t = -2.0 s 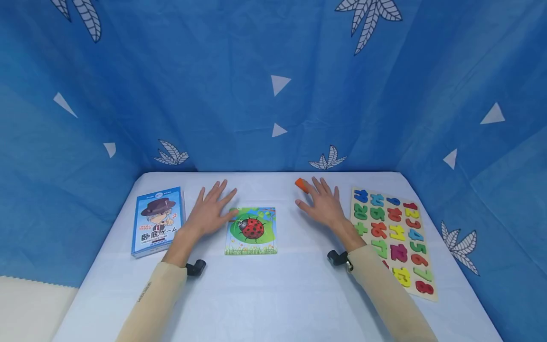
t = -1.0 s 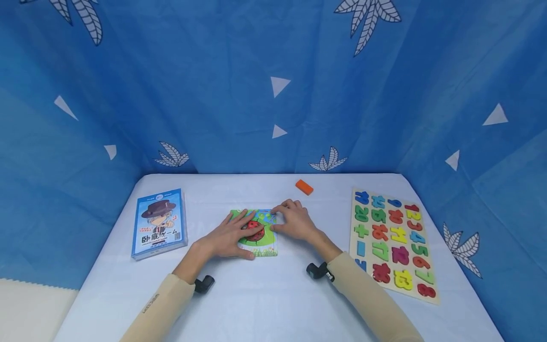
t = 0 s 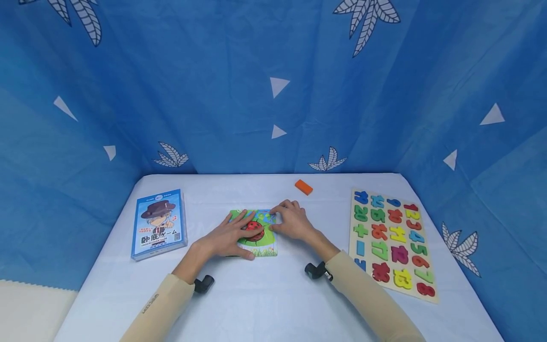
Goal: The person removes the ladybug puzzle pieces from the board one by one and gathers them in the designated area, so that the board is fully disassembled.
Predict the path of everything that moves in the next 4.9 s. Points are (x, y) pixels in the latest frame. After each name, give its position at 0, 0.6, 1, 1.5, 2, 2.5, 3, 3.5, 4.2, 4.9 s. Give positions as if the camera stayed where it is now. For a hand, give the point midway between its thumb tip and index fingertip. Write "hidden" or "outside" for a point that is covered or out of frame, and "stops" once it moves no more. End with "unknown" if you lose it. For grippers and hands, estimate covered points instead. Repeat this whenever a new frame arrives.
right hand: (269, 222) (269, 220) (269, 220) (268, 219) (270, 214) (268, 214) stops

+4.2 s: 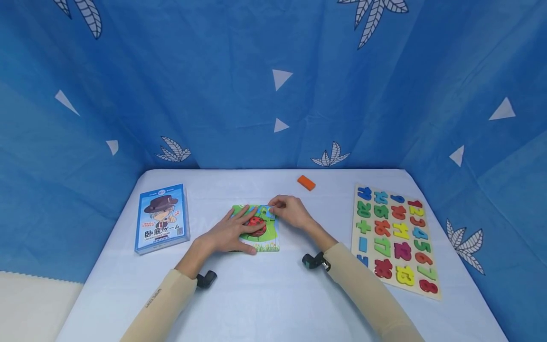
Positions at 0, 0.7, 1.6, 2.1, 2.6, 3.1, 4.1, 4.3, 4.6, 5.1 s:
blue and green corner puzzle piece: (267, 213) (266, 212) (306, 211) (318, 209) (324, 210) stops
right hand: (269, 209) (269, 207) (307, 205) (320, 204) (326, 204) stops

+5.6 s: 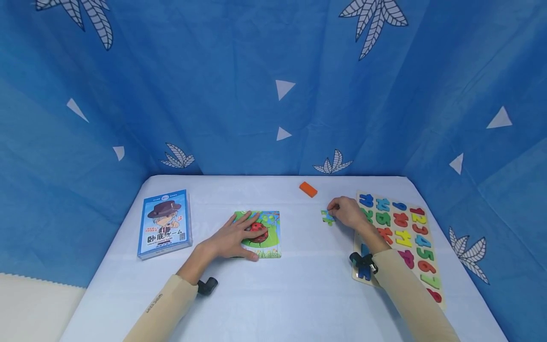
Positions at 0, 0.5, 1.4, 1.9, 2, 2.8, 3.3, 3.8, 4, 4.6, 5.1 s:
right hand: (330, 213) (323, 209) (266, 218) (259, 217) (259, 216) (259, 213) (258, 214) (257, 215) stops

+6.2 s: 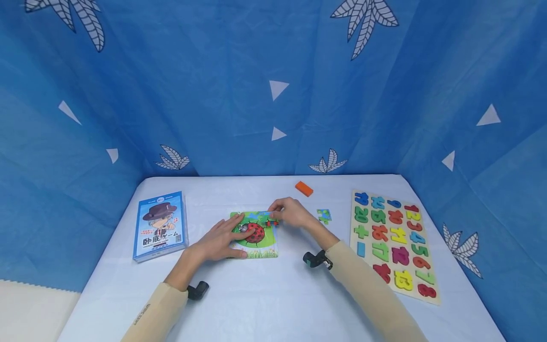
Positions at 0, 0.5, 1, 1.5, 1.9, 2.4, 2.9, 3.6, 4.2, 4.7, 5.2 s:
blue, green and red edge puzzle piece: (270, 220) (293, 218) (303, 216) (305, 216) (306, 216) stops
right hand: (268, 216) (293, 213) (303, 211) (305, 211) (307, 211) stops

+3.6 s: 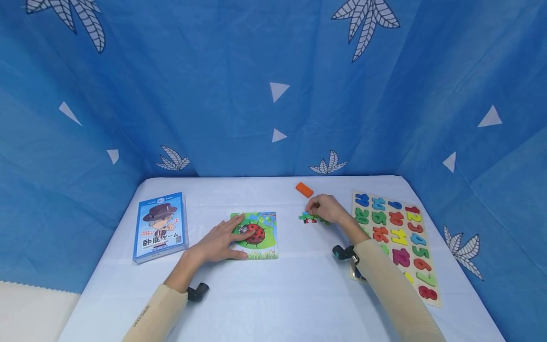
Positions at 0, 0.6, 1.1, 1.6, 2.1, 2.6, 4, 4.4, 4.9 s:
right hand: (309, 213) (309, 213) (309, 213) (310, 212) (310, 213) (299, 210) (243, 222) (242, 218) (241, 218)

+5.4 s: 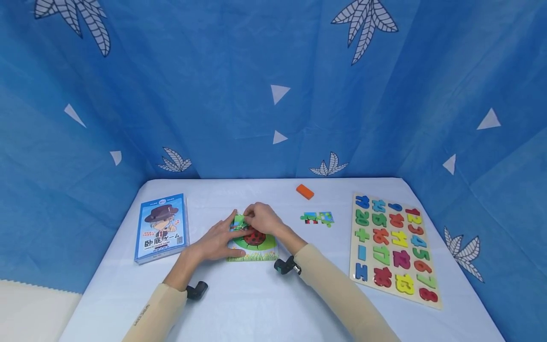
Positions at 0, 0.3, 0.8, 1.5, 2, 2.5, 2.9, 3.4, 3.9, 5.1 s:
green corner puzzle piece with ladybug eyes: (240, 222) (241, 223) (241, 223) (241, 224) (254, 219) (279, 214) (289, 216) (293, 216) stops
right hand: (242, 219) (242, 219) (240, 218) (241, 220) (255, 214) (279, 209) (290, 210) (293, 211) stops

